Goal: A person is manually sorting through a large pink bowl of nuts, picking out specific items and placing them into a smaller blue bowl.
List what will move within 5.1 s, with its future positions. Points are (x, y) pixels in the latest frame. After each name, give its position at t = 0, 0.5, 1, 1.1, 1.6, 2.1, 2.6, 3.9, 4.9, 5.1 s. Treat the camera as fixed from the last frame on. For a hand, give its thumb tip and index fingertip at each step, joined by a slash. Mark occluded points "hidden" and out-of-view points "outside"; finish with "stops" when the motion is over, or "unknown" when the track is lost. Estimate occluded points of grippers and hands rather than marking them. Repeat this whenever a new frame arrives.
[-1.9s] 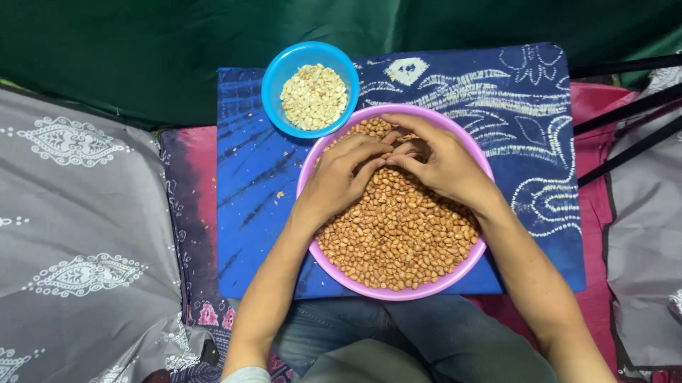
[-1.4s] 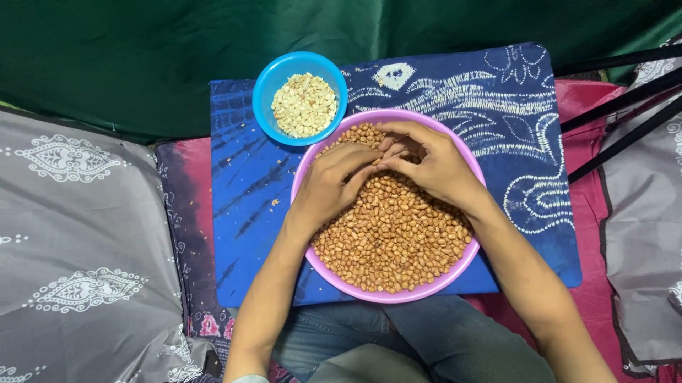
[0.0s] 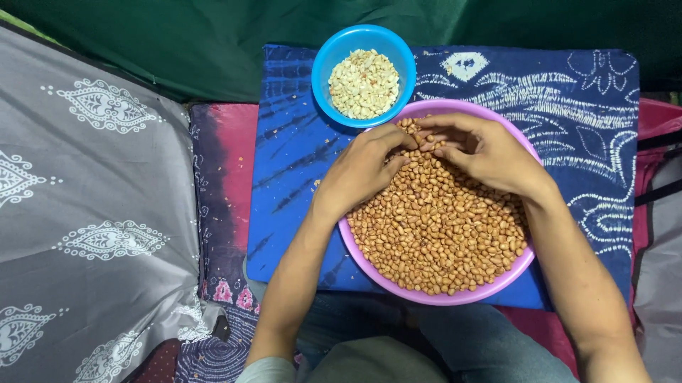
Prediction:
left hand: (402, 161)/(413, 149) (404, 162)/(415, 146) (406, 157)/(417, 148) (407, 159)/(416, 142) (425, 152)/(419, 124) (432, 155)/(423, 128) (420, 156)/(416, 137) (365, 158)/(374, 149) (418, 152)/(420, 128) (420, 153)/(426, 124)
right hand: (443, 155)/(419, 122) (437, 149)/(423, 124) (430, 158)/(422, 135) (425, 163)/(419, 139) (425, 157)/(421, 146) (427, 152)/(430, 154) (423, 152)/(430, 155) (420, 157)/(406, 146) (433, 145)/(423, 127) (429, 142)/(427, 126)

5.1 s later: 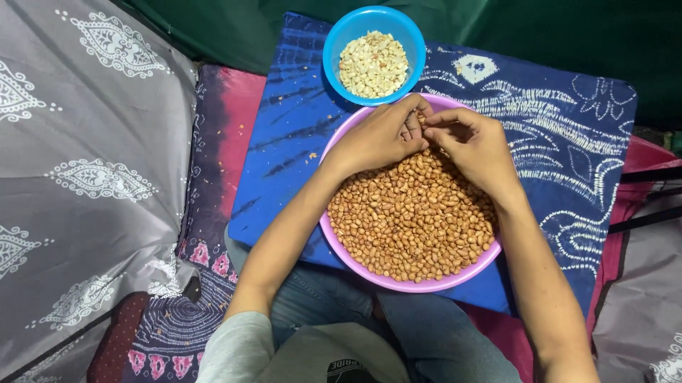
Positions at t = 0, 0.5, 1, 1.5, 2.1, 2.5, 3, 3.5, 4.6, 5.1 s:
left hand: (418, 145)/(428, 118) (417, 137)/(427, 127) (439, 130)/(450, 104) (447, 107)/(451, 92) (457, 139)/(462, 127) (446, 138)/(448, 128) (430, 159)/(424, 151) (430, 157)/(422, 146) (429, 153)/(436, 148) (427, 154)/(434, 152)
right hand: (428, 136)/(428, 120) (444, 142)/(437, 129) (444, 136)/(448, 129) (450, 138)/(457, 126) (469, 135)/(488, 106) (454, 146)/(459, 125) (475, 159)/(454, 141) (462, 152)/(450, 140) (458, 160)/(444, 139) (456, 160)/(445, 150)

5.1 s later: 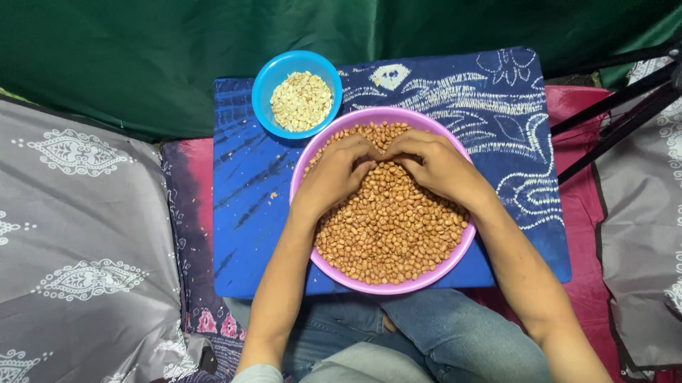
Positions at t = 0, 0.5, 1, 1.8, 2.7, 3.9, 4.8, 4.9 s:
left hand: (372, 166)/(377, 162) (373, 169)/(380, 164) (372, 178)/(380, 168) (370, 177)/(381, 169) (378, 163)/(385, 157) (374, 181)/(381, 168) (380, 179)/(384, 163) (380, 178)/(384, 164)
right hand: (400, 163)/(387, 157) (395, 160)/(384, 149) (392, 179)/(385, 159) (404, 172)/(385, 157) (411, 156)/(402, 123) (447, 184)/(415, 158) (416, 175)/(391, 149) (413, 174)/(390, 150)

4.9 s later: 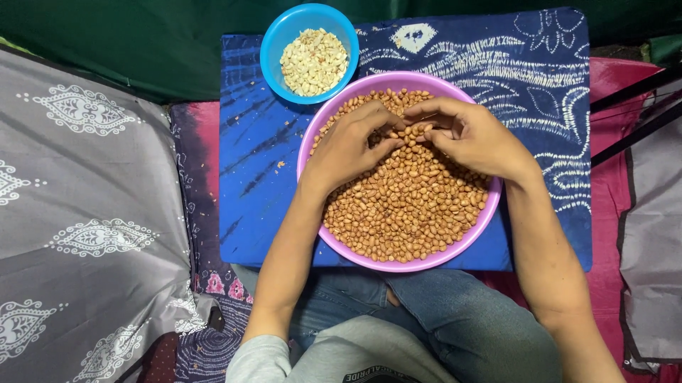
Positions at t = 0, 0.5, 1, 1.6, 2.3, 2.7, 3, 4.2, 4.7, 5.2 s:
peanut: (423, 129) (419, 124) (411, 124) (400, 124) stops
left hand: (395, 142)/(401, 126) (403, 143)/(408, 123) (404, 133)/(408, 121) (402, 134)/(398, 112) (399, 132)/(400, 125) (400, 130)/(401, 124) (400, 129)/(401, 124) (398, 122)/(400, 112) (395, 122)/(399, 120) (395, 117)/(402, 118)
right hand: (433, 138)/(410, 110) (432, 131)/(415, 82) (405, 125)/(408, 98) (406, 123)/(405, 122) (406, 126)/(406, 122) (404, 129)/(405, 128) (407, 127)/(411, 127) (410, 124)/(410, 127) stops

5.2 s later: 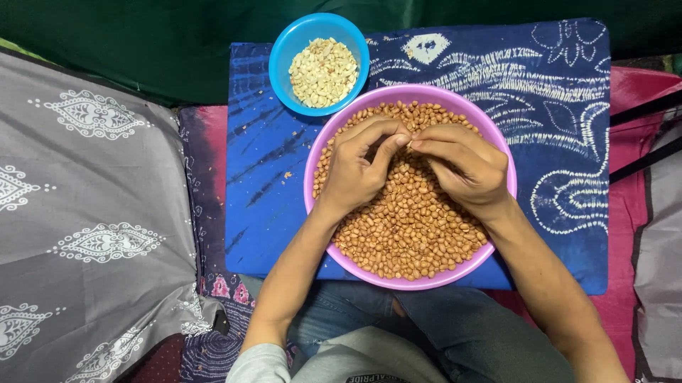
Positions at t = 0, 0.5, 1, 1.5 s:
left hand: (404, 134)/(411, 135) (403, 136)/(413, 128) (410, 143)/(410, 137) (407, 147)/(411, 134)
right hand: (423, 143)/(418, 147) (421, 136)/(423, 138) (423, 139)/(422, 142) (418, 154)/(418, 130)

